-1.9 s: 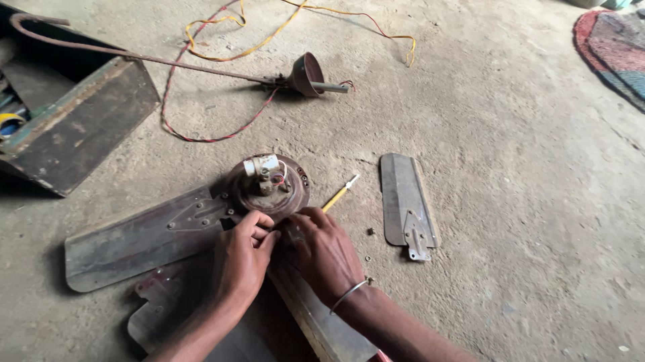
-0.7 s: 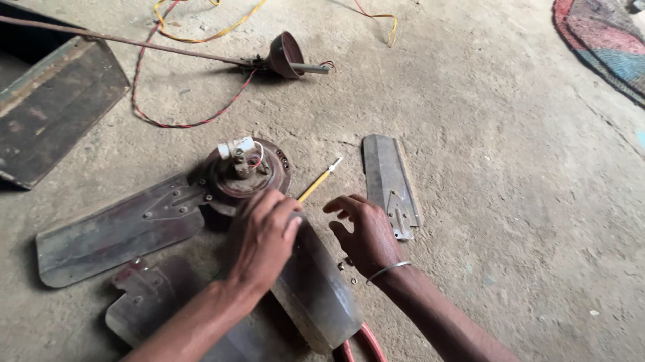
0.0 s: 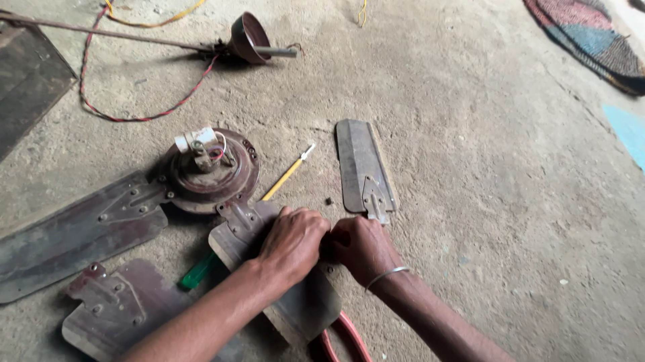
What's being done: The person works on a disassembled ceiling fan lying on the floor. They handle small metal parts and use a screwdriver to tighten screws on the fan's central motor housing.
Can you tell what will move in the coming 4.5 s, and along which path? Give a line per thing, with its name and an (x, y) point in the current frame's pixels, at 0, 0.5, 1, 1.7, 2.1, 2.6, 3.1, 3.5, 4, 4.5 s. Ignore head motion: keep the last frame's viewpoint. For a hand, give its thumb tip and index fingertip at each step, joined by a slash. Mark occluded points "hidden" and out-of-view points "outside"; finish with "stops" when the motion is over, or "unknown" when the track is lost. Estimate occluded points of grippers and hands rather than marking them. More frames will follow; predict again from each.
small metal screw: hidden hidden hidden (330, 225) hidden hidden hidden (342, 213) (274, 210) (206, 231)
left hand: (311, 233)/(322, 235) (315, 241)/(325, 234) (325, 244)/(327, 236) (327, 229)/(330, 215) (326, 224)/(329, 219) (332, 226)/(331, 222) (327, 223)/(331, 224) (335, 211)/(337, 211) (265, 187)/(278, 197) (208, 218)/(222, 217)
right hand: (331, 243)/(339, 242) (333, 247)/(334, 240) (331, 254)/(335, 245) (330, 264)/(334, 257) (340, 265)/(337, 264) (335, 269)/(336, 270) (335, 257)/(344, 254) (343, 211)/(345, 204) (279, 212)/(285, 195) (221, 231)/(224, 216)

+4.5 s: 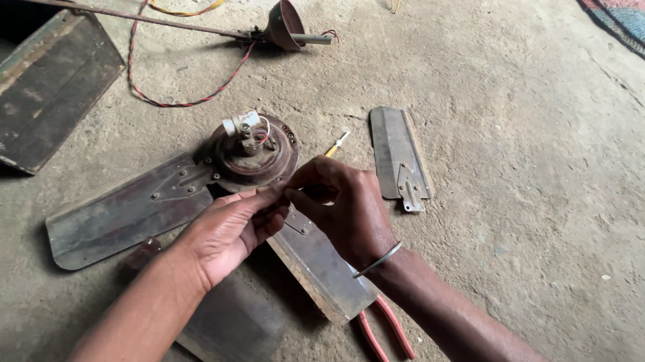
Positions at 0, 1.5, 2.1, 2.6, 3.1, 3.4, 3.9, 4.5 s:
left hand: (275, 187)/(285, 188) (279, 201)/(286, 202) (279, 194)/(289, 194) (280, 188)/(291, 198) (283, 190)/(292, 198) (283, 190)/(293, 198) (271, 197)/(285, 200) (276, 199)/(296, 208)
right hand: (292, 196)/(294, 183) (300, 193)/(291, 194) (305, 183)/(293, 191) (294, 199)/(291, 187) (298, 203)/(298, 189) (298, 201)/(301, 191) (298, 201)/(296, 195) (295, 213)/(295, 204)

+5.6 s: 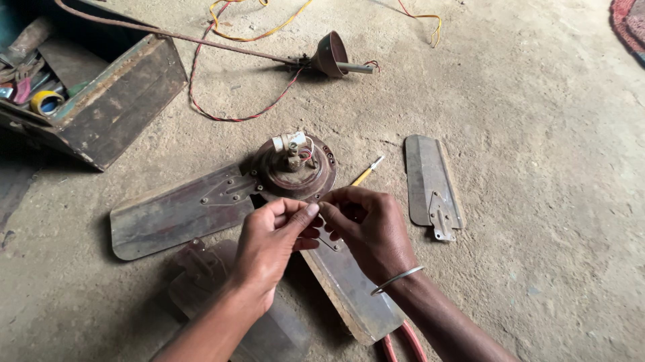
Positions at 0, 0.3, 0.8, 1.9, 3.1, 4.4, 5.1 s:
left hand: (314, 208)/(317, 215) (309, 214)/(313, 208) (308, 211)/(313, 208) (310, 202)/(310, 207) (307, 208)/(314, 206) (310, 202)/(310, 203) (281, 203)/(283, 203)
right hand: (324, 206)/(323, 207) (323, 204)/(325, 203) (322, 206)/(322, 207) (318, 210)/(319, 204) (324, 205)/(321, 201) (313, 214)/(322, 198) (321, 214)/(321, 201)

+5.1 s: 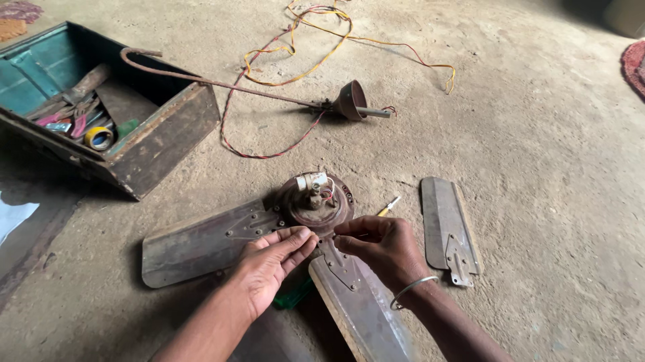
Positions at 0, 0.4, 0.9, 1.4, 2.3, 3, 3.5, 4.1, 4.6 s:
small metal screw: (334, 237) (338, 223) (337, 223) (337, 226) hidden hidden hidden hidden hidden
small metal screw with washer: (313, 234) (301, 227) (306, 235) (309, 236) hidden hidden hidden hidden hidden
grey metal fan blade: (358, 310) (358, 310) (358, 310) (358, 310) (353, 299) (352, 297) (353, 298) stops
left hand: (303, 233)/(304, 232) (291, 228)/(298, 228) (301, 239)/(303, 242) (308, 235)/(307, 238) (317, 235)/(315, 232) (316, 236)/(316, 233) (318, 235)/(315, 231) (318, 233)/(311, 239) (325, 242)/(324, 243)
right hand: (340, 244)/(340, 232) (342, 227)/(341, 214) (343, 227)/(344, 216) (345, 228)/(343, 220) (338, 228)/(338, 231) (338, 226)/(336, 231) (338, 230)/(342, 233) (340, 226)/(331, 225) (337, 227)/(341, 228)

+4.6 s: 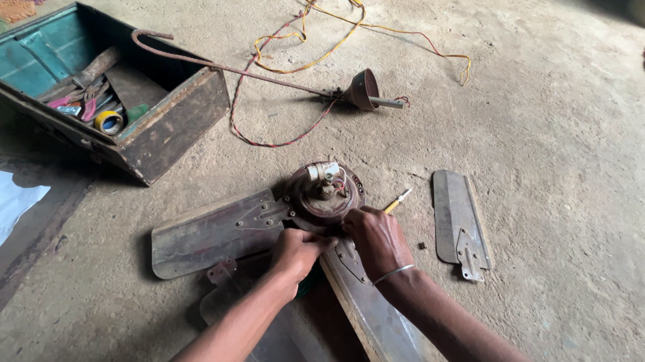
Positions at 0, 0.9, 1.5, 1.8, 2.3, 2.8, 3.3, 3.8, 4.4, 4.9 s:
left hand: (334, 241)/(333, 241) (331, 234)/(332, 242) (337, 238)/(338, 239) (337, 240)/(337, 240) (337, 239)/(336, 243) (334, 240)/(335, 240) (332, 240)/(332, 248) (302, 221)/(318, 212) (319, 224)/(341, 215) (324, 217)/(331, 217)
right hand: (347, 226)/(351, 227) (351, 225)/(357, 232) (342, 227)/(361, 226) (346, 225)/(357, 227) (343, 222)/(350, 224) (343, 224)/(350, 220) (343, 227)/(355, 227) (324, 235)/(325, 221) (332, 230)/(330, 217) (334, 231)/(335, 220)

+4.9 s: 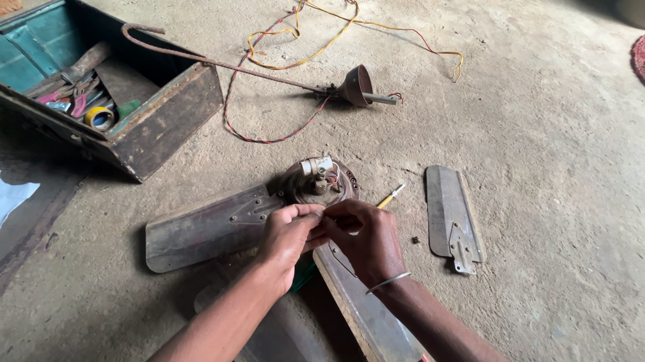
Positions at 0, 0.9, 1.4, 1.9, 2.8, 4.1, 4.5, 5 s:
small metal screw with washer: (322, 216) (329, 216) (329, 211) (324, 211) (327, 209) (324, 232) hidden hidden
left hand: (317, 211)/(324, 212) (322, 214)/(325, 214) (321, 209)/(320, 210) (319, 210)/(325, 211) (320, 209)/(327, 210) (308, 233)/(312, 239) (305, 231)/(318, 225) (308, 232)/(319, 225)
right hand: (327, 225)/(328, 214) (334, 219)/(332, 210) (333, 215)/(335, 205) (331, 222)/(330, 209) (332, 212)/(330, 208) (333, 236)/(329, 229) (330, 231)/(322, 227) (328, 230)/(325, 229)

